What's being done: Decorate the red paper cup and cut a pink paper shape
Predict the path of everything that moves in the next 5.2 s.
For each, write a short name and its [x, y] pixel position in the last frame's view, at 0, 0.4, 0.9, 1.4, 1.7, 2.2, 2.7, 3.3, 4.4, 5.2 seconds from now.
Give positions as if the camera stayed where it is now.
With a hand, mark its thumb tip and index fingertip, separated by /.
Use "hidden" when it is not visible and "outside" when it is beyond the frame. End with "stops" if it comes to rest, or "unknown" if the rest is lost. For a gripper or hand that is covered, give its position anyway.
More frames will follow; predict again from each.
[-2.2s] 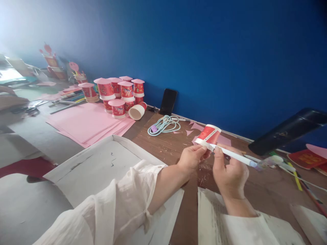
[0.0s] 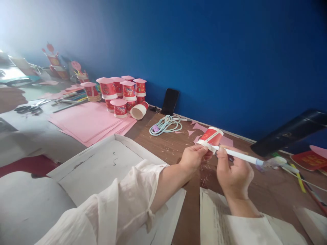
white marker pen with pale blue end: [239, 155] [238, 154] [238, 154] [238, 154] [239, 154] [236, 154] [234, 154] stops
left hand: [212, 146]/[212, 150] [210, 145]/[211, 149] [210, 145]/[210, 149] [210, 144]/[210, 148] [209, 145]/[210, 148] [205, 146]/[207, 147] [203, 146]/[207, 146] stops

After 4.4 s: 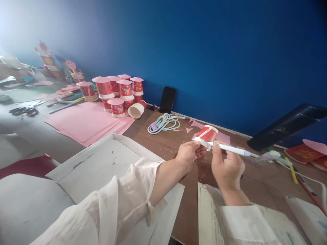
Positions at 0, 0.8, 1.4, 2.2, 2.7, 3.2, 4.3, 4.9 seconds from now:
red paper cup with white rim: [206, 135] [205, 135] [205, 136] [205, 134] [216, 138] [210, 134] [206, 134] [206, 134]
white marker pen with pale blue end: [230, 148] [229, 148] [228, 149] [244, 152] [234, 154] [237, 152] [229, 151] [229, 150]
left hand: [201, 142]/[203, 143] [199, 143]/[202, 143] [199, 143]/[201, 142] [197, 141]/[200, 141] [203, 142]/[208, 143] [208, 144]/[209, 145] stops
right hand: [215, 145]/[214, 143] [214, 145]/[213, 143] [214, 144]/[214, 143] [228, 144]/[227, 140] [225, 138]/[219, 138] [230, 142]/[235, 137] [215, 144]/[214, 140] [215, 144]/[213, 141]

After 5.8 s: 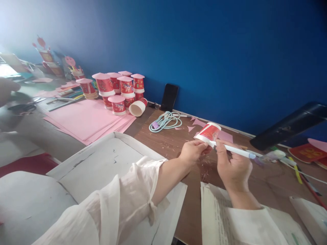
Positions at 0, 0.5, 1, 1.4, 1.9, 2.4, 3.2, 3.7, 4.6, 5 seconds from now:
white marker pen with pale blue end: [234, 150] [233, 149] [233, 149] [235, 149] [233, 148] [231, 149] [232, 148] [248, 152] [240, 150] [239, 150]
left hand: [212, 142]/[211, 145] [212, 141]/[210, 145] [211, 141]/[211, 145] [211, 142]/[212, 146] [208, 150]/[211, 154] [207, 151]/[208, 158] [207, 150]/[210, 157] [208, 142]/[211, 143] [214, 143]/[213, 147] [215, 144]/[214, 148]
right hand: [219, 143]/[217, 140] [219, 144]/[217, 141] [219, 143]/[217, 140] [219, 143]/[217, 141] [216, 143]/[215, 140] [216, 143]/[214, 140] [216, 143]/[214, 141] [234, 143]/[230, 141] [223, 143]/[220, 140] [223, 143]/[221, 140]

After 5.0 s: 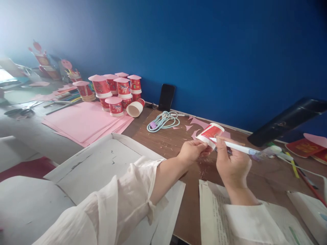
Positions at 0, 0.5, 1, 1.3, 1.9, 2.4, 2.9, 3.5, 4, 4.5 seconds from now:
left hand: [212, 142]/[211, 146] [210, 141]/[210, 145] [205, 142]/[208, 143] [206, 142]/[209, 143] [208, 141]/[209, 144] [208, 141]/[208, 145] [205, 141]/[207, 142] [207, 141]/[209, 143] stops

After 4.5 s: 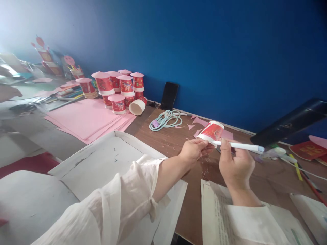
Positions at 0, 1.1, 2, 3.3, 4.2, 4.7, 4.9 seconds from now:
white marker pen with pale blue end: [239, 146] [244, 148] [242, 146] [242, 147] [244, 149] [237, 151] [234, 153]

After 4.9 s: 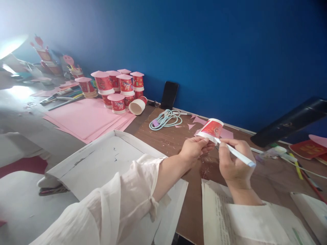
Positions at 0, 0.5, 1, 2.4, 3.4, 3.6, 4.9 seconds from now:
white marker pen with pale blue end: [236, 152] [240, 150] [235, 150] [235, 143] [240, 139] [240, 139] [236, 141]

